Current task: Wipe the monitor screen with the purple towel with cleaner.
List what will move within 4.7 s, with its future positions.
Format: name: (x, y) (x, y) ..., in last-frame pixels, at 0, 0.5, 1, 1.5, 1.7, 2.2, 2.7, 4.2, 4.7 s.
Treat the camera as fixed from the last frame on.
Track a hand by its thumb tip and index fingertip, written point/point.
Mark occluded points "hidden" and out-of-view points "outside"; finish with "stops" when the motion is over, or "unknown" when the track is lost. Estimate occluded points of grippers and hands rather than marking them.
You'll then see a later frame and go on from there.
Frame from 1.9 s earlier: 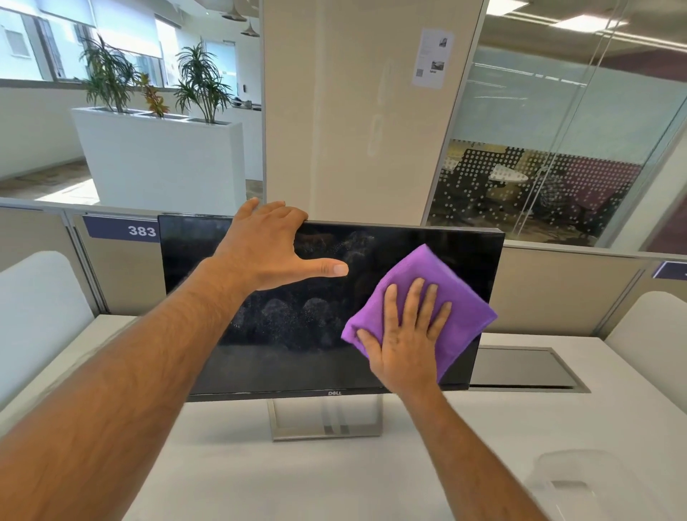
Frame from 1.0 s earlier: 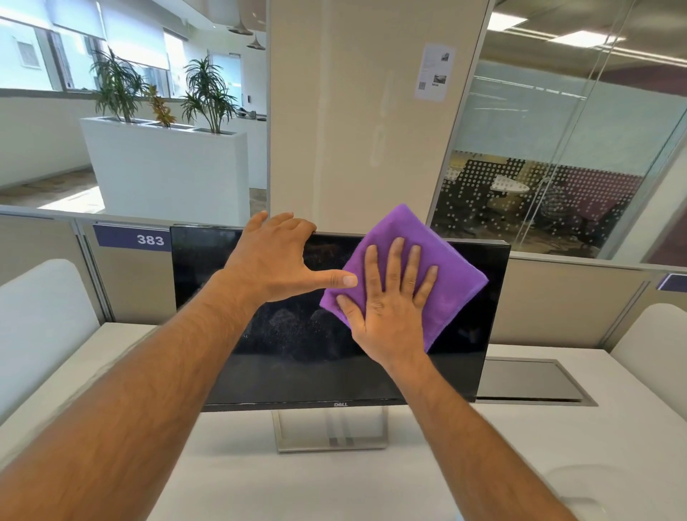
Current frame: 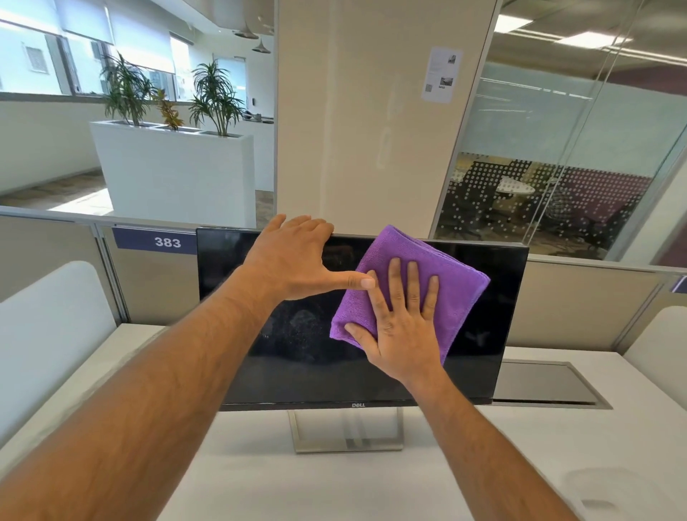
purple towel: (410, 295) (410, 302) (416, 324) (381, 355) (383, 356) (380, 327) (396, 275) (378, 281) (344, 331)
left hand: (370, 279)/(328, 241) (322, 265)/(282, 236) (323, 269)/(281, 245) (324, 268)/(282, 244) (323, 267)/(283, 243) (323, 266)/(284, 240) (324, 268)/(285, 240) (304, 269)/(275, 234) (274, 270)/(237, 244)
right hand: (350, 322)/(378, 269) (349, 323)/(380, 274) (361, 348)/(385, 297) (333, 390)/(338, 340) (338, 386)/(341, 336) (328, 363)/(337, 309) (335, 290)/(369, 241) (320, 299)/(351, 248) (297, 361)/(299, 308)

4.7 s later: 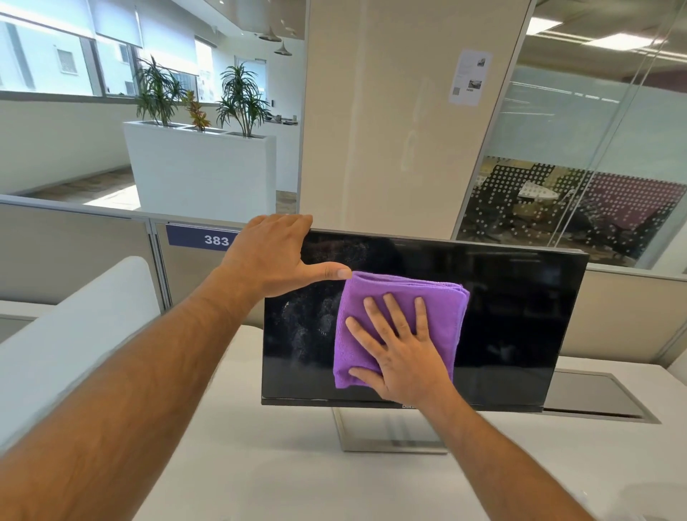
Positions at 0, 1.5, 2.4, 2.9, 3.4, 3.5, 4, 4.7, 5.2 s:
purple towel: (399, 333) (371, 307) (363, 286) (337, 294) (340, 278) (329, 287) (332, 298) (332, 321) (330, 307)
left hand: (348, 271)/(302, 245) (257, 201)/(286, 199) (223, 202)/(297, 216) (224, 217)/(296, 221) (225, 217)/(294, 225) (223, 216)/(297, 228) (214, 213)/(298, 230) (213, 214)/(290, 228) (212, 211)/(288, 229)
right hand: (352, 361)/(356, 308) (319, 343)/(325, 286) (312, 320)/(315, 258) (291, 330)/(285, 273) (288, 314)/(286, 255) (285, 327)/(276, 267) (300, 306)/(306, 257) (307, 336)/(282, 307) (291, 309)/(302, 256)

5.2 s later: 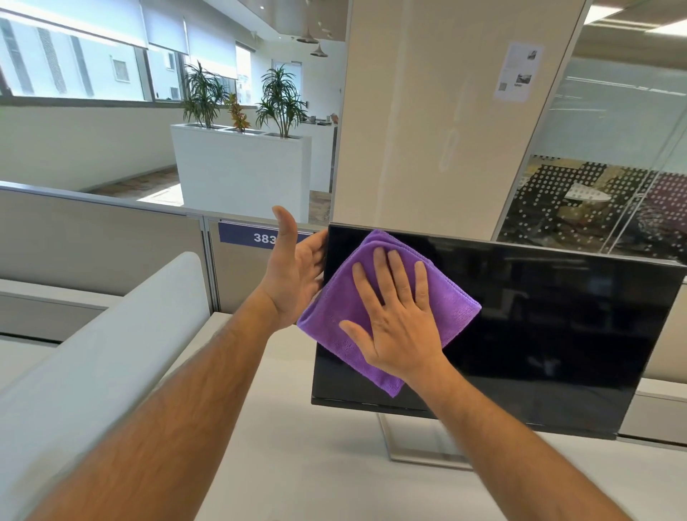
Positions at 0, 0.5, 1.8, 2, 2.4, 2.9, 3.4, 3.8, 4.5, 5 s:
purple towel: (388, 312) (376, 302) (370, 371) (378, 375) (406, 381) (439, 389) (476, 399) (523, 405) (543, 409) (468, 400)
left hand: (279, 209)/(347, 229) (293, 203)/(353, 235) (284, 214)/(341, 229) (282, 215)/(338, 228) (312, 210)/(340, 221) (420, 235)/(372, 214) (476, 262)/(418, 241) (495, 272)/(443, 232) (503, 276)/(446, 234) (505, 281)/(448, 232)
right hand: (346, 311)/(360, 257) (329, 322)/(324, 268) (329, 397)/(324, 344) (339, 402)/(336, 349) (367, 400)/(367, 349) (393, 396)/(405, 347) (438, 385)/(472, 349) (500, 374)/(545, 360) (534, 377)/(580, 379) (417, 395)/(455, 352)

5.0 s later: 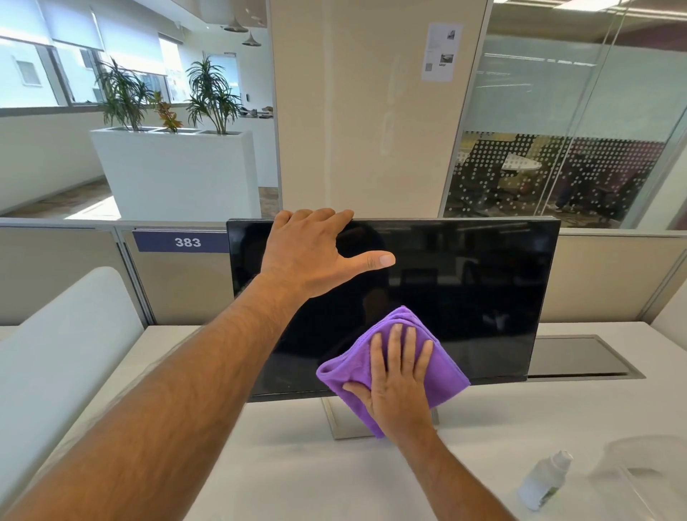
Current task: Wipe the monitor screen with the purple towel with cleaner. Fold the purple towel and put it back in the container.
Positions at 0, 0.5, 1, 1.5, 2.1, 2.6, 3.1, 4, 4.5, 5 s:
purple towel: (394, 370) (325, 360) (356, 361) (439, 367) (485, 337) (499, 273) (426, 281) (396, 387) (411, 505) outside
left hand: (389, 253)/(350, 214) (390, 251)/(350, 214) (389, 257)/(350, 215) (389, 258)/(350, 214) (388, 260)/(350, 213) (387, 263)/(349, 214) (386, 255)/(348, 210) (375, 308)/(374, 315) (381, 401)/(379, 397) (434, 516)/(406, 501)
right hand: (348, 373)/(380, 327) (275, 383)/(295, 323) (316, 380)/(335, 325) (400, 356)/(448, 324) (467, 296)/(526, 312) (477, 234)/(538, 234) (388, 257)/(434, 224) (453, 332)/(391, 328) (504, 408)/(408, 423) outside/(402, 503)

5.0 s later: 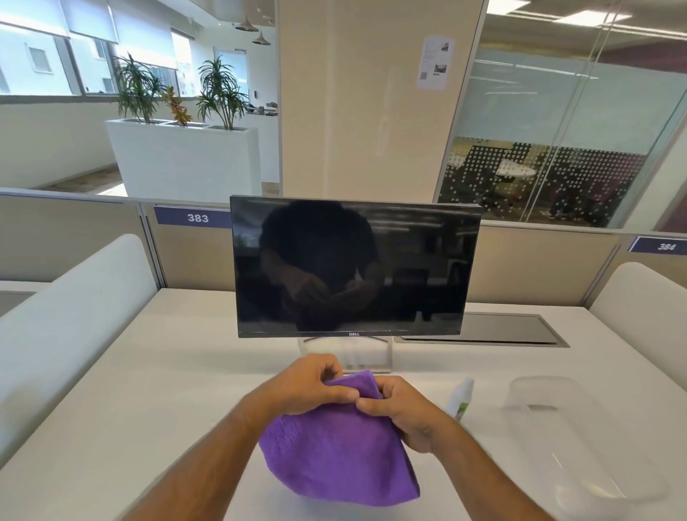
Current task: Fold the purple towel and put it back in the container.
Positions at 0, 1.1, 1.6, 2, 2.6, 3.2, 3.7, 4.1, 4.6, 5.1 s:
purple towel: (339, 443) (358, 465) (358, 471) (358, 471) (363, 485) (359, 484) (373, 483) (393, 445) (477, 408) (579, 420)
left hand: (360, 392)/(345, 389) (324, 434)/(314, 420) (326, 440)/(320, 430) (325, 440)/(319, 431) (322, 506)/(322, 492) (330, 469)/(315, 454) (343, 451)/(337, 429) (369, 381)/(347, 377) (485, 409)/(456, 364) (580, 424)/(549, 377)
right hand: (351, 401)/(342, 389) (387, 421)/(390, 419) (396, 437)/(395, 427) (398, 438)/(394, 426) (422, 486)/(405, 483) (382, 485)/(383, 455) (375, 499)/(358, 437) (389, 436)/(381, 409) (478, 404)/(472, 378) (597, 421)/(583, 391)

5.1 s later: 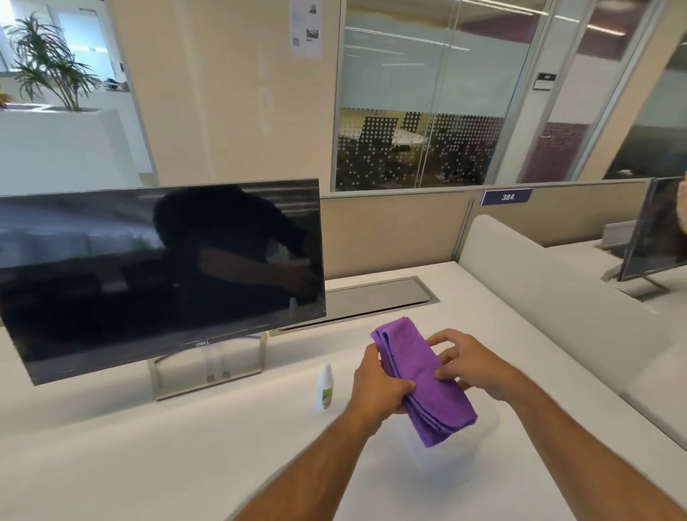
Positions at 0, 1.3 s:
purple towel: (422, 380) (428, 403)
left hand: (420, 385)/(395, 345) (434, 381)/(421, 375)
right hand: (438, 376)/(427, 350) (427, 390)/(433, 380)

